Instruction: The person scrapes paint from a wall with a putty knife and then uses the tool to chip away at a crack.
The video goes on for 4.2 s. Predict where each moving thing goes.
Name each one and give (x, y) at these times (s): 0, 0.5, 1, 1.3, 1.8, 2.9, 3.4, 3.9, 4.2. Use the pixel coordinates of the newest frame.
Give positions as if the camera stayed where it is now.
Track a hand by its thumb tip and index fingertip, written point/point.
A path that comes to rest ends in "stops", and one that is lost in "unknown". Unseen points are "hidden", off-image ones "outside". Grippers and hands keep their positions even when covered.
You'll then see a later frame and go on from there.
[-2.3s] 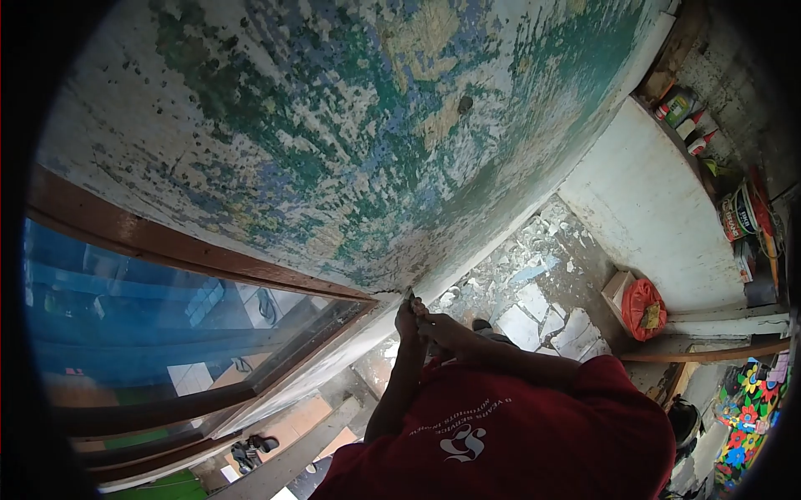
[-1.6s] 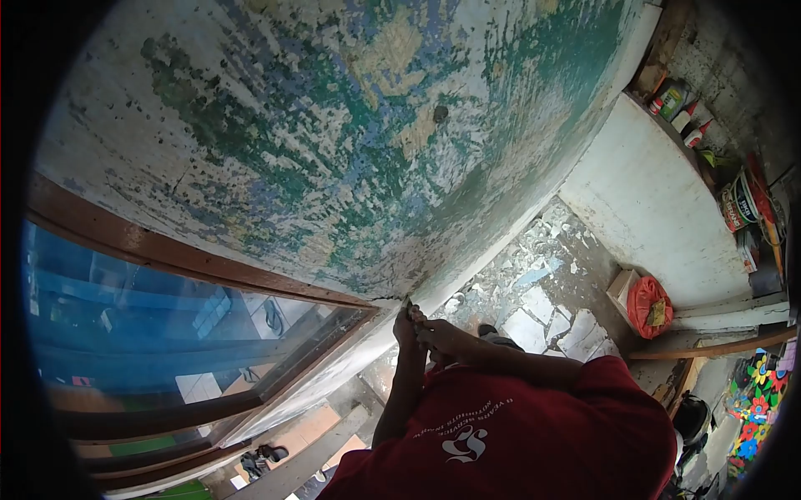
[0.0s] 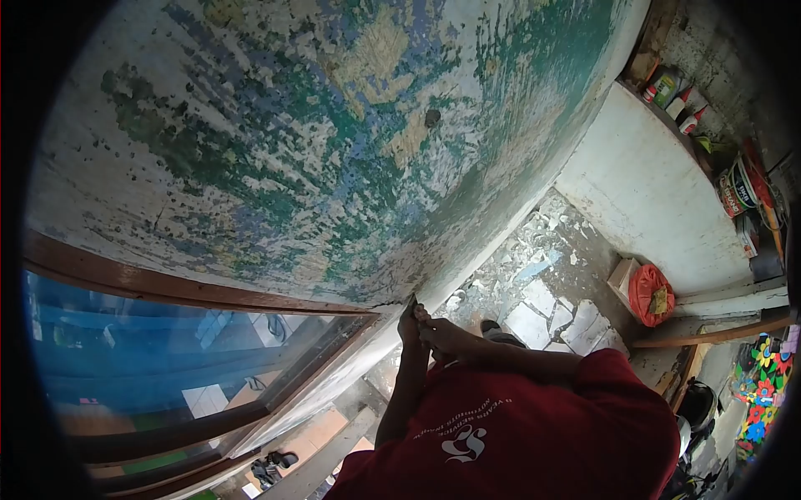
metal putty knife: (414, 306) (413, 308) (417, 306) (420, 304) (419, 301) (431, 296) (428, 313) (417, 318) (412, 318)
left hand: (409, 302)/(414, 307) (408, 302)/(414, 308) (411, 299)/(417, 306) (414, 298)/(420, 305) (415, 297)/(425, 300) (431, 282)/(434, 285) (413, 303)/(427, 293) (410, 308)/(418, 310) (407, 308)/(413, 313)
right hand: (422, 336)/(422, 342) (421, 333)/(425, 341) (423, 332)/(428, 343) (426, 333)/(428, 339) (429, 332)/(428, 335) (452, 318)/(451, 318) (440, 339)/(435, 335) (427, 348)/(423, 344) (417, 346)/(412, 341)

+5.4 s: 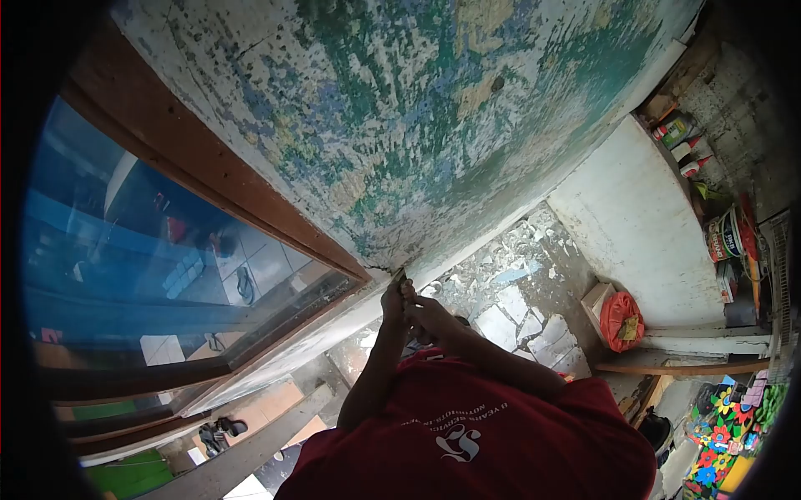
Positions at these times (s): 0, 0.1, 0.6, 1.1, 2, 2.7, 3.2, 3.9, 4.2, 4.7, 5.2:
right hand: (408, 303)/(402, 310) (407, 305)/(404, 314) (408, 309)/(402, 309) (409, 308)/(405, 315) (410, 296)/(406, 312) (411, 305)/(408, 308) (413, 305)/(408, 309) (418, 298)/(417, 309) (417, 295)/(416, 310) (419, 287)/(417, 308) (424, 291)/(423, 308)

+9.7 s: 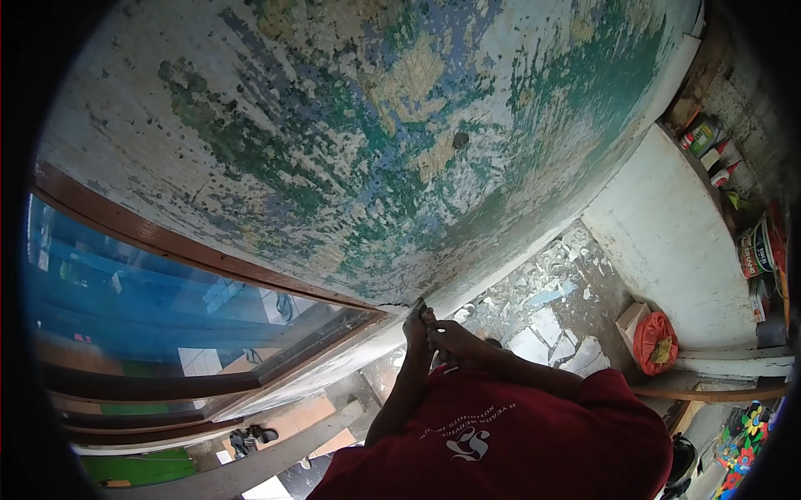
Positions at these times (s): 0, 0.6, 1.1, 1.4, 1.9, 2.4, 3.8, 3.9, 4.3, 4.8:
right hand: (430, 334)/(430, 341) (429, 332)/(428, 338) (429, 328)/(429, 339) (429, 328)/(428, 337) (431, 334)/(431, 341) (432, 332)/(430, 342) (435, 339)/(434, 344) (436, 339)/(434, 344) (437, 340)/(438, 347) (451, 344)/(447, 342)

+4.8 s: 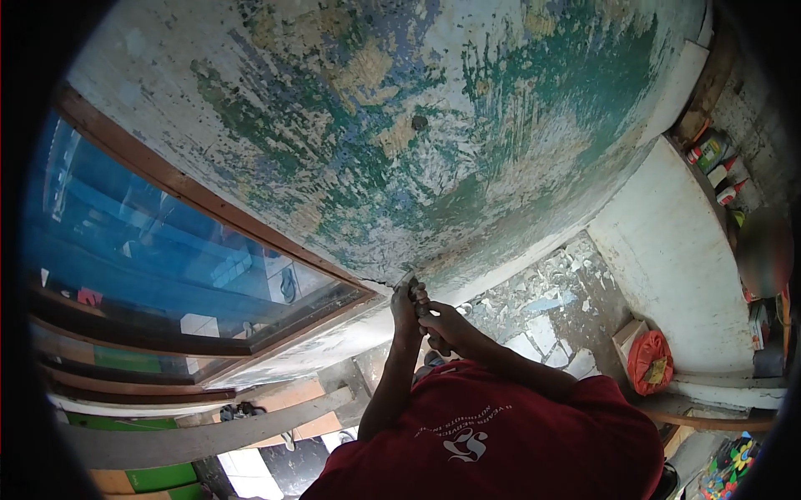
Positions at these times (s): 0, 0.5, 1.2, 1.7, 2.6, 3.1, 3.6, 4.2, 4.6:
metal putty knife: (413, 292) (442, 261) (455, 233) (458, 226) (464, 225) (458, 216) (457, 198) (458, 198) (463, 214)
left hand: (406, 283)/(415, 286) (431, 254)/(446, 252) (437, 218)/(468, 230) (445, 218)/(473, 238) (452, 210)/(481, 230) (440, 209)/(471, 217) (442, 198)/(476, 208) (441, 192)/(474, 208) (443, 198)/(473, 207)
right hand: (422, 321)/(419, 319) (460, 302)/(455, 292) (462, 263)/(460, 279) (465, 262)/(459, 286) (472, 260)/(471, 275) (474, 258)/(476, 271) (469, 243)/(469, 256) (470, 245)/(471, 259) (473, 248)/(476, 262)

